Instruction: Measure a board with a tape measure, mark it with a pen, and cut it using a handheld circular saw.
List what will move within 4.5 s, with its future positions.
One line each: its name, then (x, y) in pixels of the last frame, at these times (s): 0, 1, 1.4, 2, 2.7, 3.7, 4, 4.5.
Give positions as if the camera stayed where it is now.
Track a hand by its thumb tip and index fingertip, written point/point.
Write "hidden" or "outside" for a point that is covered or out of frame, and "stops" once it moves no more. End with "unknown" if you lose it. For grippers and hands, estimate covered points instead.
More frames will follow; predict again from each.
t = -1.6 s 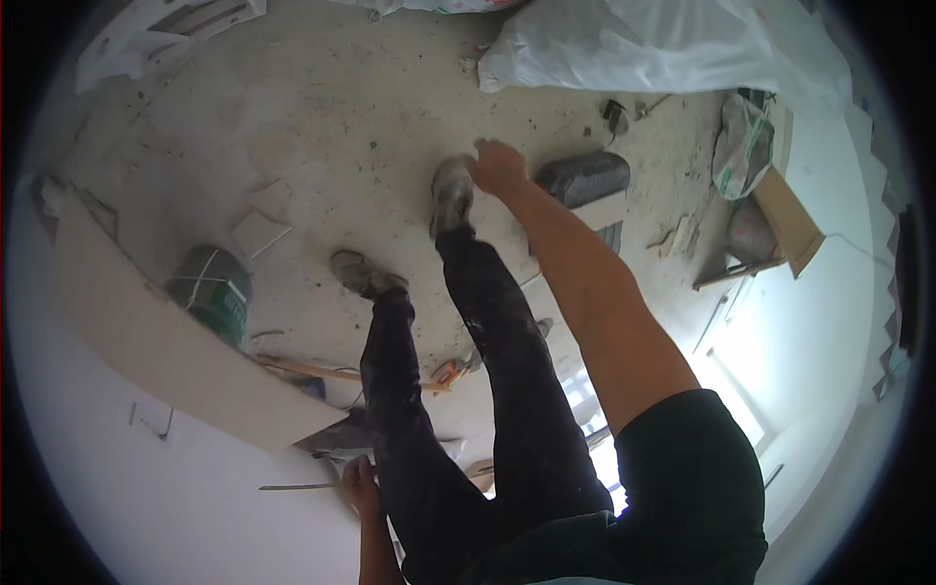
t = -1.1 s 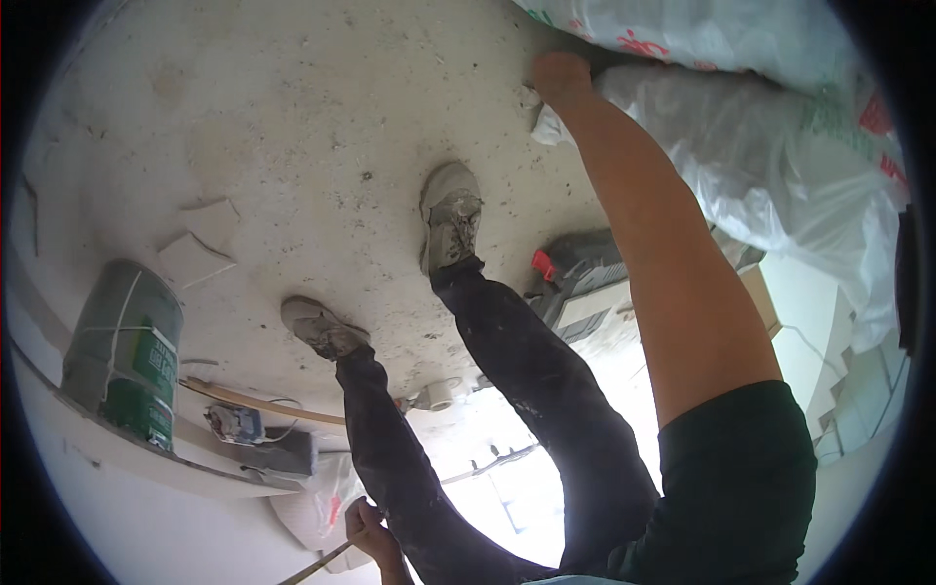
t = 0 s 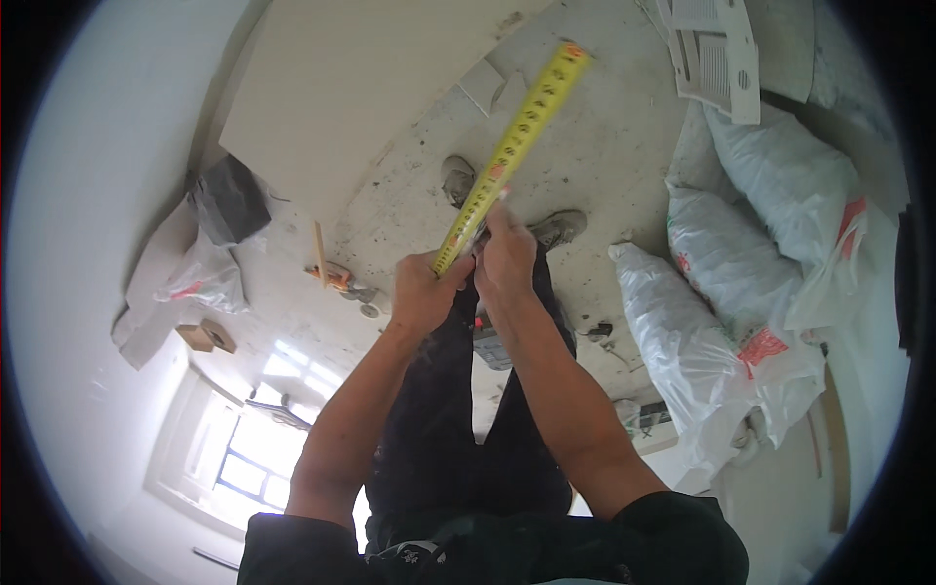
yellow tape measure blade: (490, 183) (487, 237) (424, 254) (354, 194) (352, 189) (386, 142) (417, 112) (420, 105)
white marker pen with red band: (488, 222) (471, 238) (345, 136) (324, 165) (299, 165) (346, 94) (410, 34) (402, 27)
left hand: (465, 261)/(461, 279) (466, 268)/(460, 252) (427, 276)/(427, 281) (360, 209)/(368, 202) (363, 211)/(375, 205) (401, 164)/(412, 161) (439, 134)/(448, 132) (439, 128)/(447, 126)
right hand: (492, 204)/(478, 209) (492, 236)/(478, 230) (350, 157)/(374, 152) (335, 185)/(352, 167) (298, 187)/(307, 176) (344, 121)/(349, 118) (401, 63)/(404, 62) (392, 56)/(393, 56)

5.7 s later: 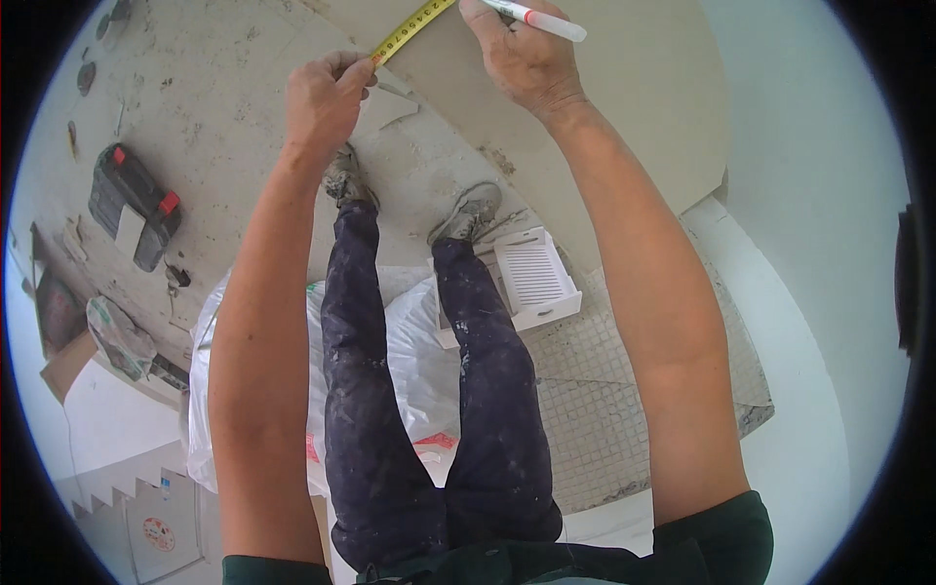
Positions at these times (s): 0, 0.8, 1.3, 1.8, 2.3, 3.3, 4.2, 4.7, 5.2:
yellow tape measure blade: (404, 34) (477, 109) (518, 161) (465, 284) (487, 306) outside (280, 147) (260, 169) (291, 56)
white marker pen with red band: (529, 18) (592, 121) (622, 180) (641, 233) (653, 275) (602, 81) outside (486, 79) (585, 224)
left hand: (370, 62)/(369, 68) (444, 132)/(438, 135) (492, 180)/(483, 177) (534, 229)/(528, 224) (564, 264)/(558, 261) (293, 24)/(299, 29) (359, 51)/(363, 54) (377, 84)/(373, 86) (428, 120)/(425, 116)
right hand: (473, 7)/(478, 0) (554, 99)/(547, 91) (593, 158)/(586, 147) (619, 214)/(615, 202) (636, 259)/(633, 249) (562, 53)/(553, 48) outside (505, 62)/(503, 21) (583, 230)/(590, 217)

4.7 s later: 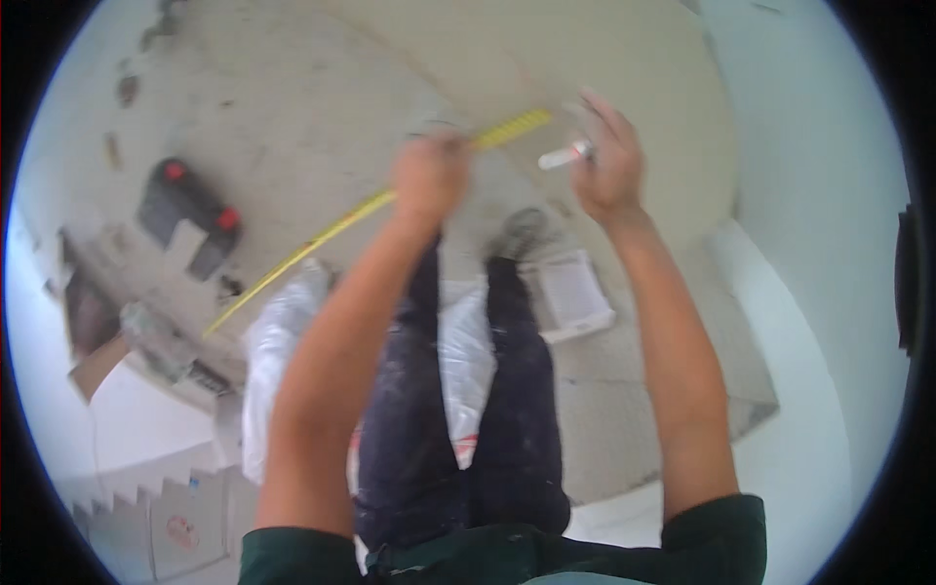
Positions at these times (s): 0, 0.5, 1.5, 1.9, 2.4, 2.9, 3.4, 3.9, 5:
yellow tape measure blade: (373, 205) (390, 105) (562, 159) (574, 162) (565, 140) (544, 103) (540, 101) (542, 103) (578, 149)
white marker pen with red band: (565, 155) (623, 252) (653, 262) (600, 240) (605, 230) (618, 241) (616, 240) (618, 239) (614, 232)
left hand: (475, 144)/(468, 142) (514, 176)/(511, 171) (463, 72)/(416, 4) (476, 66)/outside (477, 66)/outside (513, 82)/(448, 3) (512, 83)/(458, 4) (510, 83)/(459, 5) (498, 72)/outside
right hand: (578, 143)/(578, 109) (622, 256)/(627, 245) (636, 270)/(642, 271) (595, 244)/(621, 233) (594, 238)/(620, 226) (605, 242)/(629, 229) stops

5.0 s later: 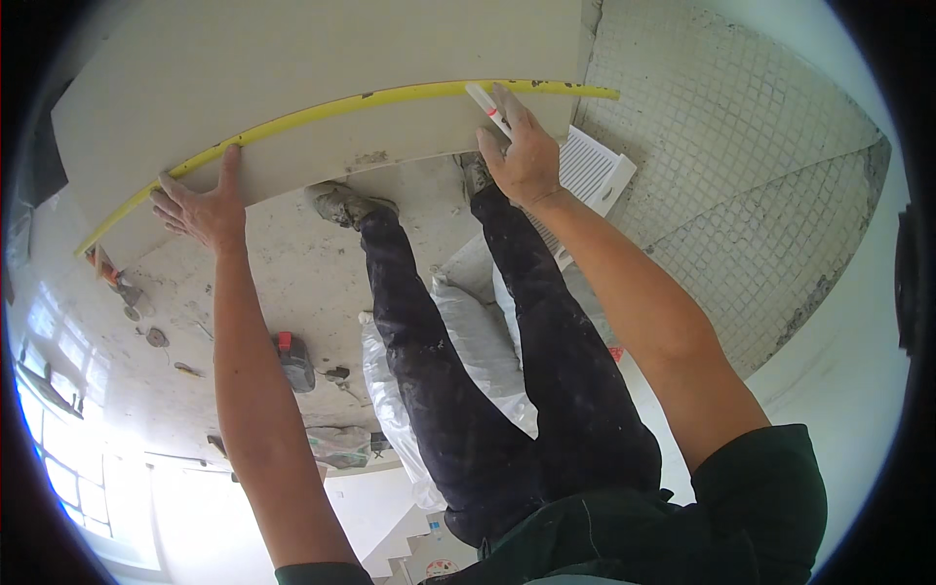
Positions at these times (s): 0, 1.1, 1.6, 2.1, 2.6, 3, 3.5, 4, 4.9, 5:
yellow tape measure blade: (344, 105) (252, 135) (156, 185) (169, 169) (185, 160) (211, 152) (257, 131) (296, 119) (356, 107) (361, 106)
white marker pen with red band: (490, 110) (332, 66) (103, 181) (95, 220) (136, 154) (222, 93) (360, 53) (480, 52) (600, 74) (612, 77)
left hand: (237, 149)/(159, 173) (252, 141)/(164, 183) (255, 142)/(181, 172) (265, 133)/(184, 168) (263, 133)/(173, 173) (259, 137)/(165, 175) (251, 143)/(160, 180) (238, 149)/(155, 185) unknown
right hand: (484, 134)/(503, 86) (306, 59)/(309, 93) (97, 210)/(105, 204) (95, 218)/(106, 207) (135, 178)/(147, 169) (206, 135)/(216, 124) (332, 91)/(330, 86) (447, 79)/(439, 72) (575, 85)/(561, 75) (586, 86)/(570, 75)

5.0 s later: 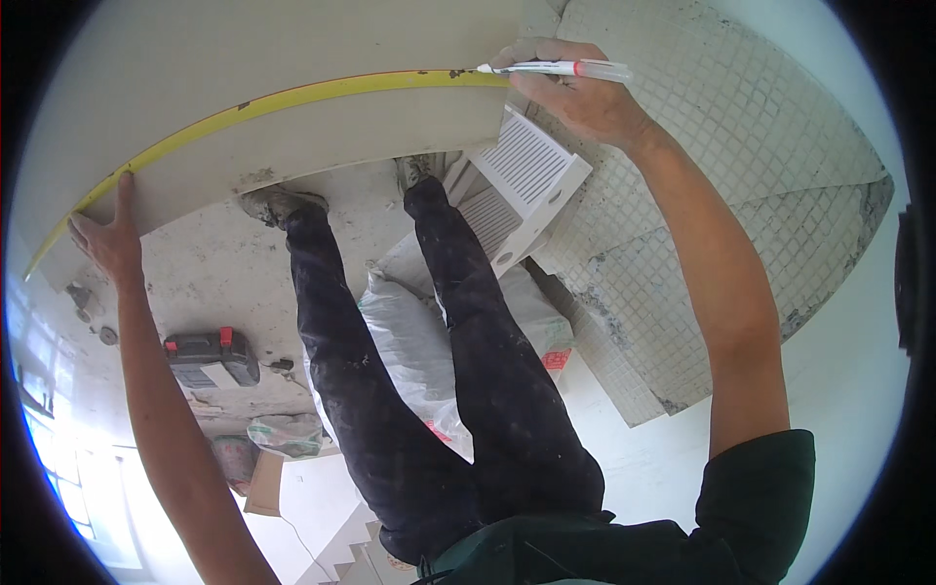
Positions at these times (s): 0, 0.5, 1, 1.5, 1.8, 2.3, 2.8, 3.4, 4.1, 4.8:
yellow tape measure blade: (278, 101) (283, 97) (231, 146) (226, 341) (271, 483) (102, 474) (212, 575) (124, 528) (115, 376) (68, 380)
white marker pen with red band: (556, 69) (610, 80) (552, 128) (439, 355) (304, 439) (314, 504) (297, 579) (182, 455) (189, 316) (189, 316)
left hand: (128, 178)/(70, 212) (126, 179)/(71, 212) (152, 188)/(94, 191) (215, 362)/(210, 348) (281, 460)/(278, 445) (160, 492)/(183, 486) (223, 549)/(239, 535) (150, 479)/(149, 470) (146, 395)/(148, 391) (70, 331)/(73, 319)
right hand: (519, 79)/(501, 65) (575, 85)/(566, 72) (558, 130)/(557, 114) (451, 371)/(460, 354) (304, 452)/(310, 428) (309, 495)/(287, 467) outside/(304, 577) (180, 460)/(189, 459) (123, 307)/(138, 295) (76, 318)/(91, 315)

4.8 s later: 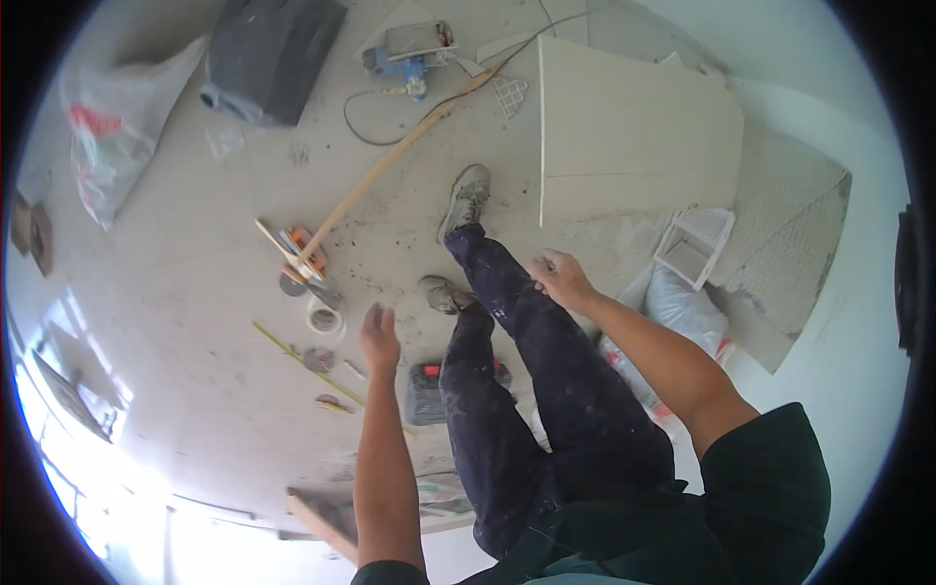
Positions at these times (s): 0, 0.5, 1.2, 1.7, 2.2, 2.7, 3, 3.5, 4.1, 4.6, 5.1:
blue and silver circular saw: (409, 54) (409, 54) (441, 46) (582, 17) (808, 164) (751, 241) (749, 231) (742, 213) (741, 204) stops
left hand: (385, 310)/(373, 304) (414, 92)/(380, 92) (369, 75)/(362, 91) (409, 7)/(407, 82) outside (673, 112)/(680, 109) (656, 107)/(685, 113) (656, 106)/(684, 111) (660, 113)/(686, 116) (671, 106)/(687, 117) (666, 109)/(688, 117)
right hand: (526, 265)/(531, 270) (486, 260)/(476, 271) (416, 153)/(389, 151) (544, 108)/(531, 90) (793, 226)/(786, 198) (759, 257)/(755, 257) (762, 245)/(758, 245) (756, 223)/(752, 225) (753, 216)/(748, 218) stops

